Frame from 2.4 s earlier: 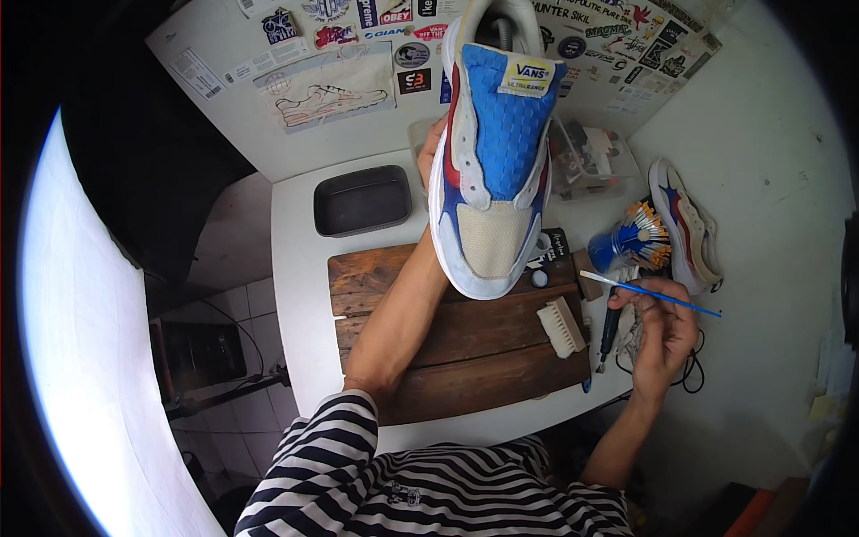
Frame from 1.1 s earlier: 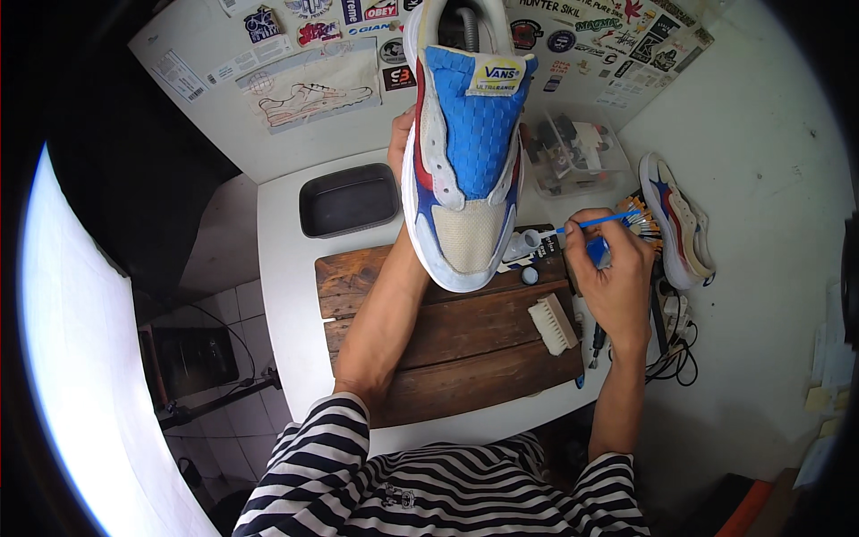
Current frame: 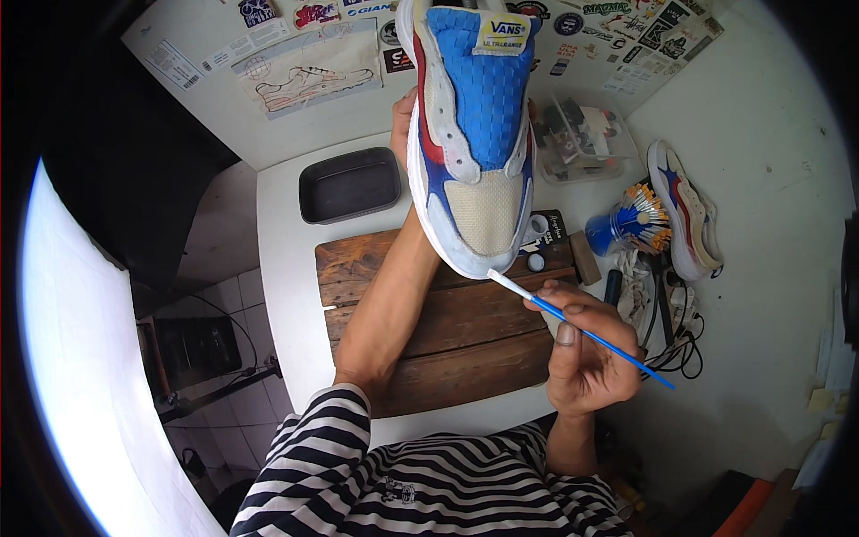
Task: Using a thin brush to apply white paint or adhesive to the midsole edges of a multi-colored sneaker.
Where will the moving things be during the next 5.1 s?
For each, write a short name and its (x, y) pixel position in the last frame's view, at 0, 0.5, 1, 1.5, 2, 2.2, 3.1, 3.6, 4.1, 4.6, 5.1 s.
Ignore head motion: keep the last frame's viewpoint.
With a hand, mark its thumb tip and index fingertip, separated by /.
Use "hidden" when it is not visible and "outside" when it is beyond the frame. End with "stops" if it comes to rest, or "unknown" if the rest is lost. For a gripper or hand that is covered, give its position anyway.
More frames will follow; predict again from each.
blue, red and cream Vans sneaker: (472, 128) (478, 130) (478, 131) (478, 132) (475, 131) (475, 131) (478, 131) (478, 131) (481, 134) (485, 134) (495, 129)
thin blue-handled paintbrush: (581, 330) (586, 322) (572, 335) (570, 339) (584, 333) (580, 337) (573, 342) (588, 334) (580, 334) (600, 325) (598, 354)
left hand: (412, 100)/(440, 88) (417, 98)/(439, 86) (420, 99)/(435, 91) (421, 98)/(445, 80) (419, 100)/(442, 84) (420, 102)/(443, 87) (413, 107)/(437, 91) (419, 94)/(443, 82) (418, 97)/(443, 88) (426, 98)/(447, 91) (421, 90)/(462, 73)
right hand: (567, 320)/(576, 303) (567, 313)/(578, 301) (556, 325)/(567, 308) (556, 327)/(562, 311) (567, 321)/(578, 309) (564, 324)/(579, 311) (564, 328)/(577, 312) (573, 324)/(582, 308) (566, 321)/(580, 306) (576, 314)/(592, 302) (593, 349)/(605, 332)

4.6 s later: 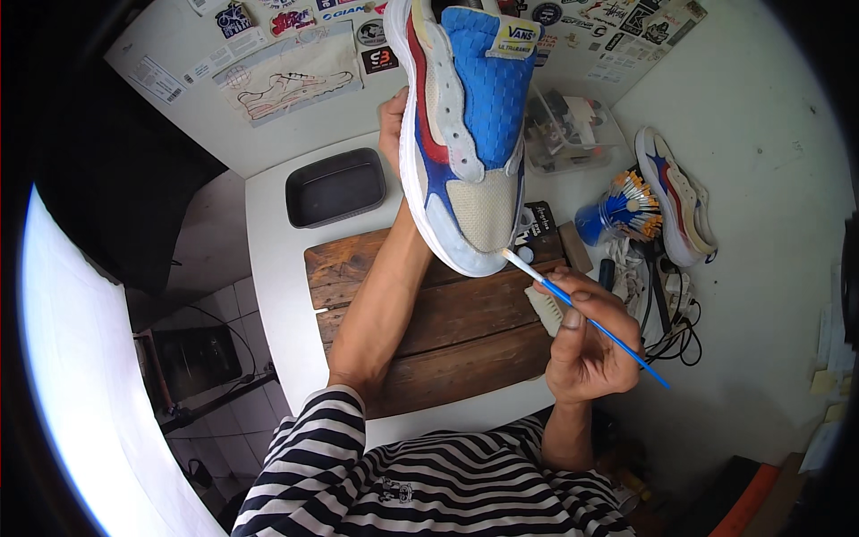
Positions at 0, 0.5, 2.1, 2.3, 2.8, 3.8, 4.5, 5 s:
blue, red and cream Vans sneaker: (463, 129) (470, 123) (390, 327) (387, 324) (390, 332) (389, 329) (385, 341) (384, 344)
thin blue-handled paintbrush: (587, 317) (584, 347) (617, 303) (632, 278) (551, 193) (586, 209) (602, 262) (533, 326)
left hand: (401, 97)/(422, 88) (393, 89)/(434, 69) (358, 367)/(349, 326) (357, 364)/(348, 325) (364, 369)/(339, 290) (361, 365)/(335, 287) (292, 338)/(326, 285) (298, 326)/(340, 274)
right hand: (561, 306)/(576, 293) (579, 342)/(590, 325) (628, 315)/(622, 297) (626, 280)/(627, 265) (543, 206)/(549, 202) (572, 216)/(574, 204) (603, 266)/(597, 255) (542, 326)/(534, 320)

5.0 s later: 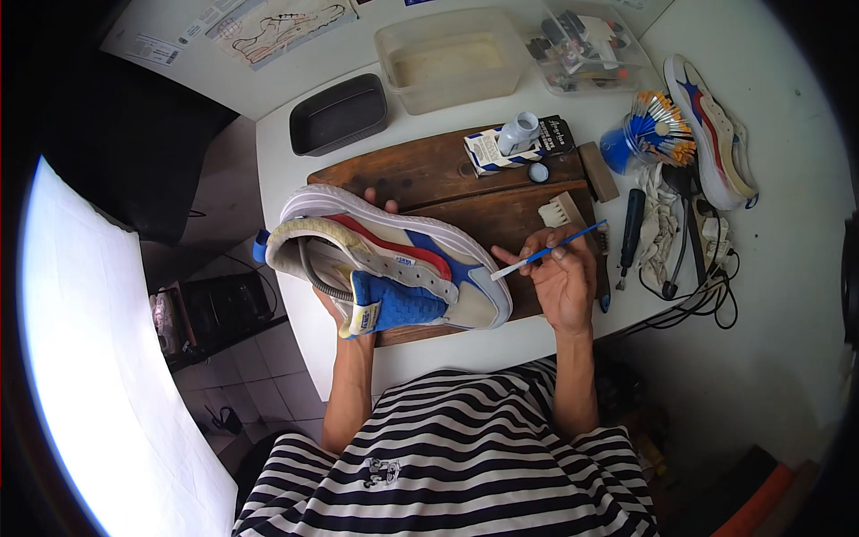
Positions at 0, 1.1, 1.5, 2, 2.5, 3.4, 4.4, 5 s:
thin blue-handled paintbrush: (548, 251) (528, 234) (529, 232) (530, 234) (533, 238) (537, 243) (540, 247) (548, 254)
right hand: (557, 251)/(549, 244) (534, 234)/(525, 229) (534, 233)/(525, 227) (535, 234)/(527, 227) (539, 240)/(531, 235) (543, 243)/(535, 241) (546, 246)/(539, 242) (552, 254)/(545, 249)

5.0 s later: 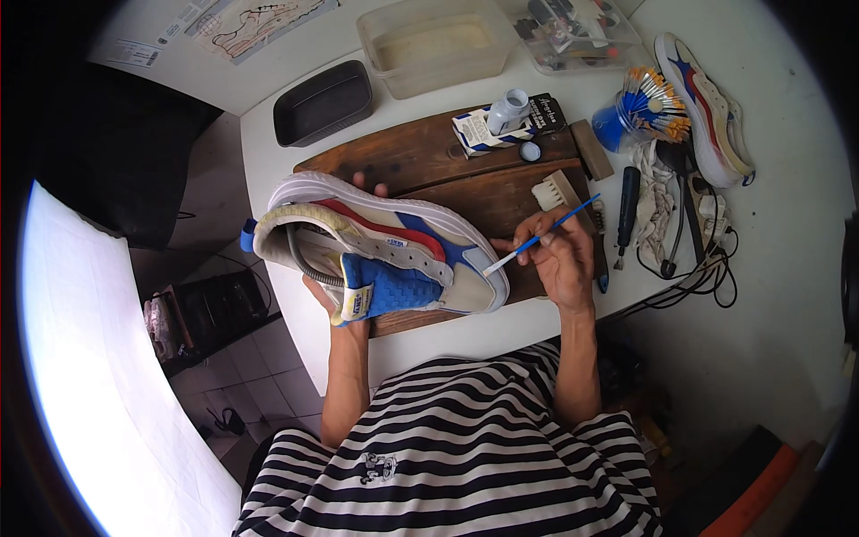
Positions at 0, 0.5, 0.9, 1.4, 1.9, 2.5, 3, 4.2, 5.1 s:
blue, red and cream Vans sneaker: (377, 250) (378, 249) (377, 249) (377, 249) (379, 248) (377, 249) (377, 248) (379, 248) (380, 229)
thin blue-handled paintbrush: (542, 234) (539, 231) (545, 236) (546, 238) (549, 241) (555, 251) (558, 255) (573, 257) (538, 66)
left hand: (287, 235)/(327, 179) (286, 236)/(326, 180) (286, 237)/(327, 180) (289, 234)/(328, 180) (290, 232)/(330, 179) (288, 234)/(327, 179) (288, 234)/(328, 178) (297, 240)/(325, 183) (344, 280)/(330, 198)
right hand: (547, 233)/(540, 229) (544, 231)/(537, 228) (549, 235)/(543, 231) (549, 237)/(543, 234) (552, 242)/(546, 238) (557, 252)/(551, 246) (557, 256)/(553, 251) (576, 255)/(567, 251) (526, 83)/(538, 82)

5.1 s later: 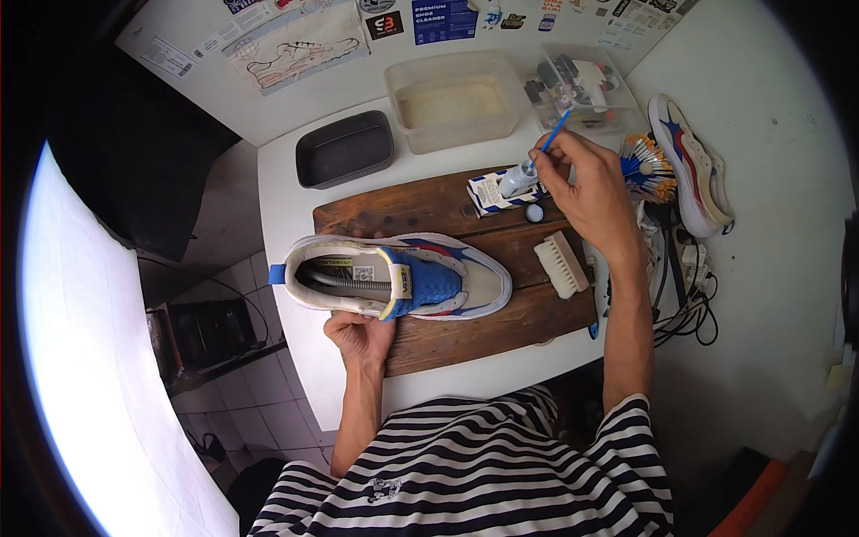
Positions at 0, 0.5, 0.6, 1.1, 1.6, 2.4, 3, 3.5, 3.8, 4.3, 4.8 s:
blue, red and cream Vans sneaker: (395, 277) (394, 276) (394, 276) (394, 275) (392, 275) (396, 288) (385, 294) stops
thin blue-handled paintbrush: (550, 140) (573, 137) (575, 137) (591, 147) (610, 164) (566, 306) (566, 311) (555, 306) stops
left hand: (360, 322)/(347, 243) (361, 322)/(346, 241) (361, 320)/(348, 241) (361, 320)/(345, 241) (360, 320)/(351, 242) (351, 306)/(350, 235) (298, 276)/(338, 228) (297, 276)/(341, 228) unknown
right hand: (539, 155)/(548, 154) (558, 145)/(570, 148) (560, 143)/(573, 149) (570, 152)/(577, 149) (597, 168)/(596, 161) (575, 305)/(568, 302) (574, 309)/(566, 301) (563, 301)/(556, 296) stops

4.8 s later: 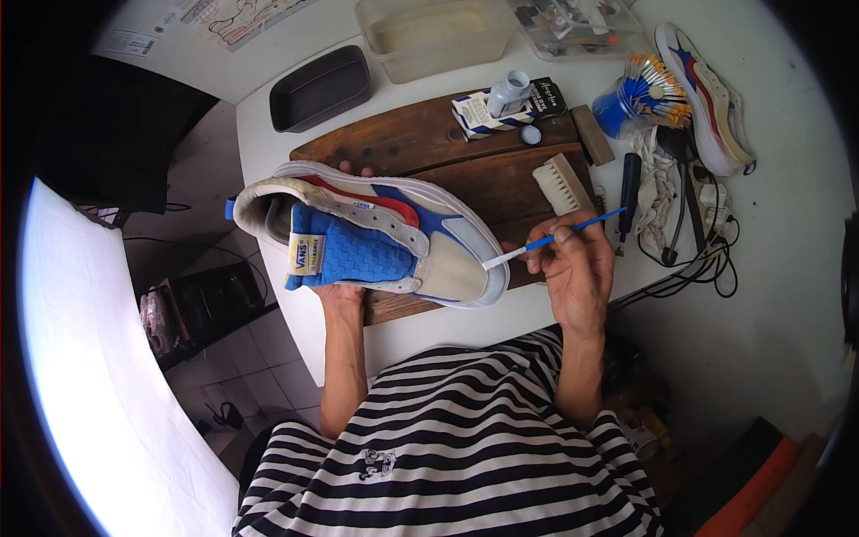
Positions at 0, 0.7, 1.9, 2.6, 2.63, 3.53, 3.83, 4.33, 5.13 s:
blue, red and cream Vans sneaker: (372, 234) (369, 230) (371, 220) (370, 214) (371, 214) (371, 212) (372, 209) stops
thin blue-handled paintbrush: (554, 238) (570, 238) (574, 240) (568, 235) (569, 237) (569, 241) (575, 244) (572, 251) (598, 240)
right hand: (564, 232)/(557, 226) (580, 236)/(574, 227) (584, 238)/(578, 230) (577, 237)/(575, 227) (578, 237)/(576, 227) (575, 240)/(573, 232) (582, 246)/(582, 233) (574, 250)/(579, 242) (597, 240)/(608, 229)

